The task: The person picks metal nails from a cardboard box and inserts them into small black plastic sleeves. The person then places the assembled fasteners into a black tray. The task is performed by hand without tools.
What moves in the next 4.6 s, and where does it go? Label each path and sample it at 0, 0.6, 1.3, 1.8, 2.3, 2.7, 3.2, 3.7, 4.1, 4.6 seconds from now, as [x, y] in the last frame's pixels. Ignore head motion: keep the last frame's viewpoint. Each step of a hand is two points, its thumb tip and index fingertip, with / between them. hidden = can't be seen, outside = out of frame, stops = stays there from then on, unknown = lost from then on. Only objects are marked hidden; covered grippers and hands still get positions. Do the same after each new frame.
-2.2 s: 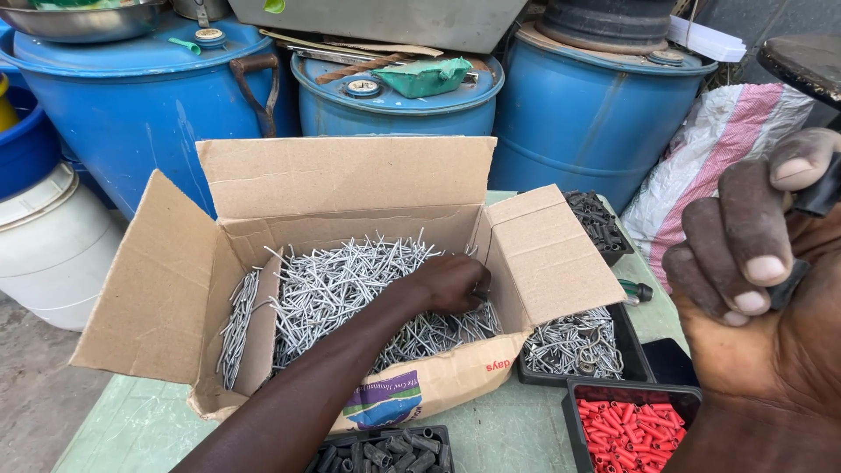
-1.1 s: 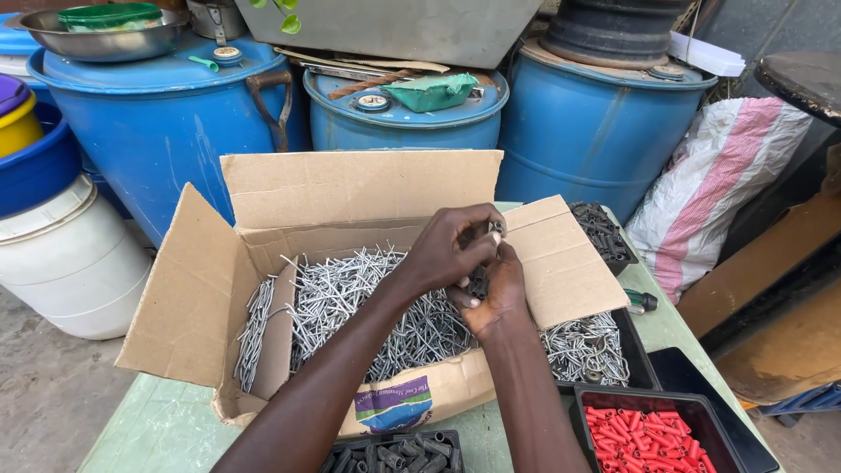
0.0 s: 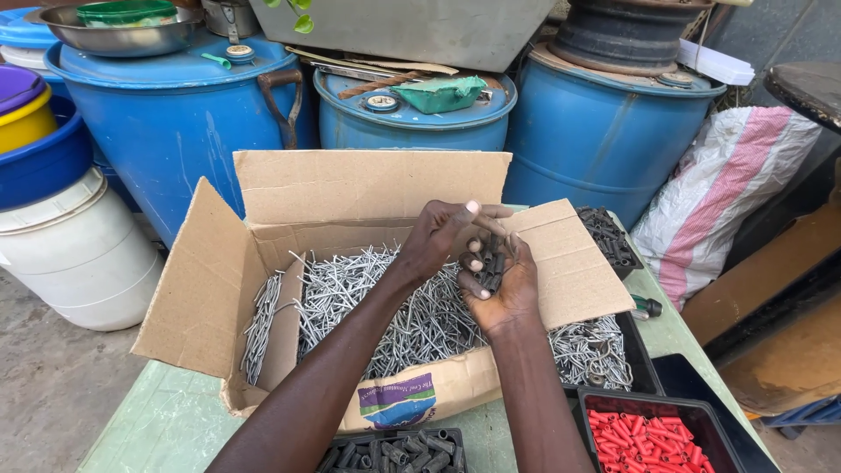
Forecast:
bunch of black plastic sleeves: [490, 263] [580, 236] [714, 233] [671, 252] [541, 244] [536, 241] [523, 242] [541, 240] [526, 241] [595, 230]
black plastic sleeve: hidden hidden hidden [467, 318] [467, 318] [467, 318] [467, 318] [467, 318] [467, 318] [473, 284]
silver metal nail: hidden hidden [488, 282] [494, 212] [505, 236] [496, 240] [473, 237] [451, 233] hidden hidden
left hand: [482, 204]/[509, 233] [468, 330]/[485, 320] [485, 292]/[489, 277] [489, 233]/[500, 215] [496, 241]/[513, 243] [492, 240]/[506, 251] [465, 240]/[476, 242] [465, 217]/[476, 201] [488, 233]/[493, 220] [469, 295]/[482, 302]
right hand: [509, 233]/[488, 237] [573, 188]/[573, 205] [740, 156]/[704, 204] [670, 165]/[659, 218] [513, 241]/[513, 240] [505, 233]/[504, 243] [490, 250]/[488, 248] [516, 233]/[501, 228] [490, 237]/[489, 236] [593, 186]/[572, 192]

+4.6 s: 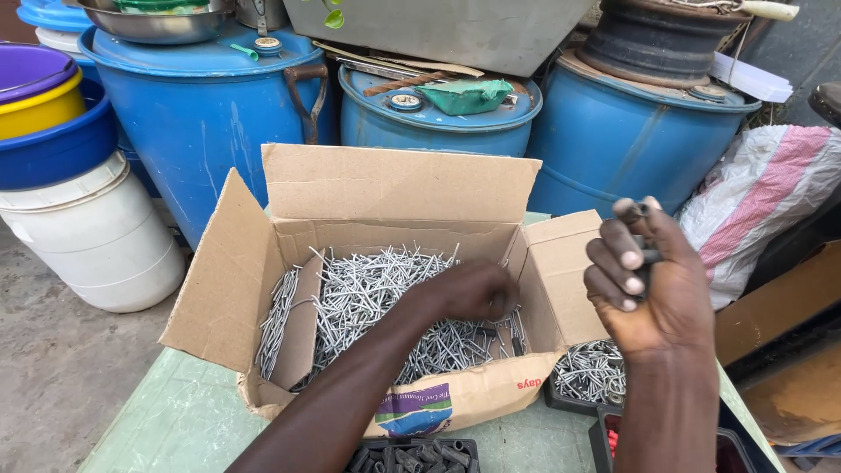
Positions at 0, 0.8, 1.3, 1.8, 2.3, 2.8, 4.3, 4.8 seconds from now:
bunch of black plastic sleeves: [643, 252] [560, 269] [599, 267] [693, 264] [711, 272] [713, 278] [726, 290] [744, 294]
black plastic sleeve: [498, 297] [518, 227] [597, 201] [696, 189] [720, 191] [724, 191] [746, 192] [769, 192]
left hand: [491, 306]/[505, 315] [508, 225]/[517, 220] [495, 327]/[508, 291] [447, 302]/[474, 279] [444, 281]/[477, 297] [456, 309]/[440, 297] [463, 305]/[455, 311] [455, 296]/[454, 294]
right hand: [643, 206]/[619, 210] [550, 223]/[546, 240] [582, 207]/[564, 230] [675, 194]/[637, 223] [700, 196]/[652, 224] [701, 194]/[652, 226] [721, 197]/[663, 231] [741, 198]/[679, 230]

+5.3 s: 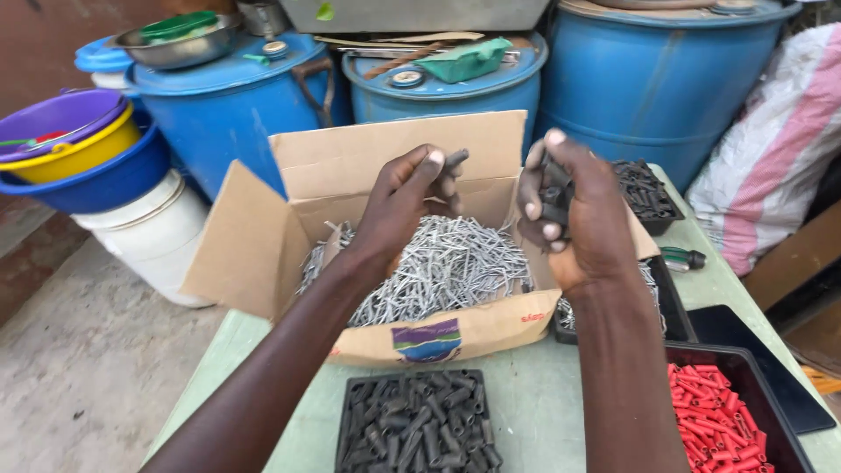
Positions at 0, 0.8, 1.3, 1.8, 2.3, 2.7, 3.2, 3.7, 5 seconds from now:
bunch of black plastic sleeves: [556, 194] [454, 354] [363, 439] hidden hidden hidden hidden hidden hidden
left hand: [438, 160]/[461, 175] [307, 379]/[362, 357] [265, 459]/[356, 411] [277, 449]/[357, 426] [289, 443]/[348, 411] [281, 440]/[339, 409] [329, 469]/[351, 413] outside/[382, 415] outside/[373, 427]
right hand: [549, 134]/[526, 160] [461, 297]/[433, 330] [353, 365]/[338, 418] [306, 425]/outside [410, 395]/[376, 420] [518, 408]/[479, 412] outside/[428, 408] outside/[409, 419] outside/[441, 416]

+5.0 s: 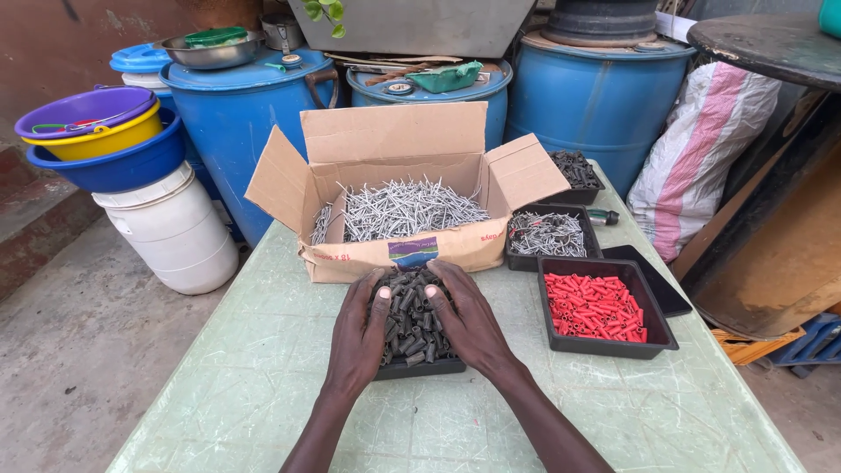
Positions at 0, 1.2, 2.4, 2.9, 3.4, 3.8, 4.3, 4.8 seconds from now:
left hand: [383, 285]/[383, 265] [412, 233]/[426, 218] [428, 256]/[439, 247] [425, 264]/[439, 252] [418, 268]/[444, 252] [411, 258]/[435, 247] stops
right hand: [431, 287]/[426, 260] [481, 235]/[468, 227] [445, 242]/[460, 225] [448, 237]/[466, 215] [447, 235]/[459, 226] [458, 232]/[469, 226] [456, 232]/[467, 231] [463, 209]/[464, 218]

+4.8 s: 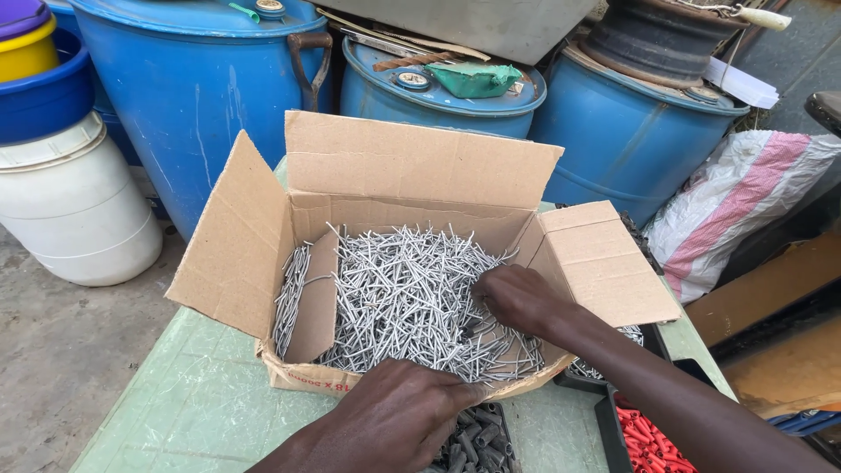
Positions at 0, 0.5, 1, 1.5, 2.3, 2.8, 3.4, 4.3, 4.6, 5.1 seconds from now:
small brass-colored sleeve: hidden hidden hidden hidden hidden [474, 343] [445, 335] [442, 338] [445, 337] [449, 336]
left hand: [445, 413]/[472, 405] [441, 408]/[466, 406] [444, 409]/[463, 409] [448, 408]/[466, 406] [437, 390]/[460, 412] [453, 353]/[469, 310] [436, 341]/[445, 321] [433, 334]/[430, 339] [433, 333]/[430, 341] [432, 334]/[435, 336]
right hand: [494, 294]/[497, 311] [485, 311]/[472, 316] [496, 315]/[503, 317] [482, 322]/[476, 324] [483, 313]/[482, 315] [474, 339]/[467, 347] [455, 347]/[448, 340] [447, 344]/[442, 349] [442, 350]/[444, 341] [453, 345]/[442, 337]

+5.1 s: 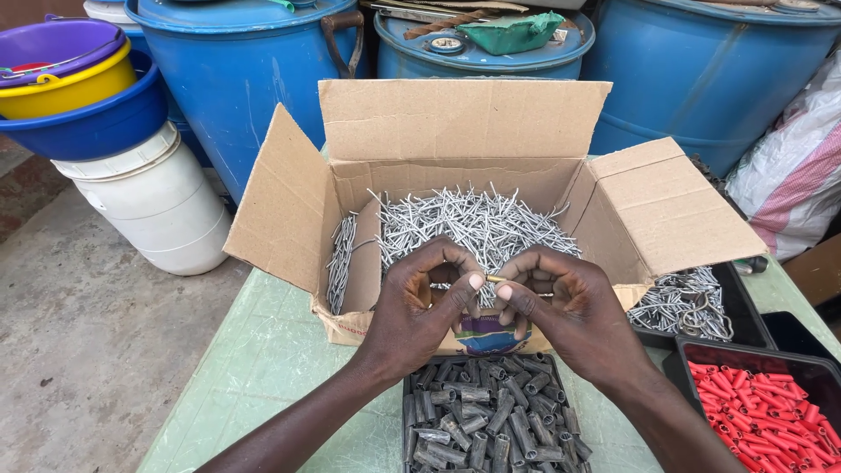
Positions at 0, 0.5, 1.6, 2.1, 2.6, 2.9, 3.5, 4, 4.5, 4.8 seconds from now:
small brass-colored sleeve: [497, 279] [491, 278] [496, 275] [500, 272] [506, 267] [525, 277] [532, 293] [497, 268] [490, 277] [493, 276]
left hand: [479, 274]/[483, 278] [479, 275]/[483, 275] [477, 274]/[481, 273] [468, 270]/[474, 271] [459, 259]/[463, 258] [460, 258]/[457, 262] [461, 260]/[461, 264] [467, 264]/[465, 268] [479, 276]/[477, 278] [477, 273]/[474, 278]
right hand: [502, 287]/[491, 282] [498, 281]/[483, 291] [498, 285]/[485, 271] [501, 282]/[492, 275] [513, 279]/[498, 267] [524, 286]/[513, 282] [527, 298]/[513, 294] [503, 285]/[492, 268] [503, 277]/[487, 304] [492, 290]/[481, 287]

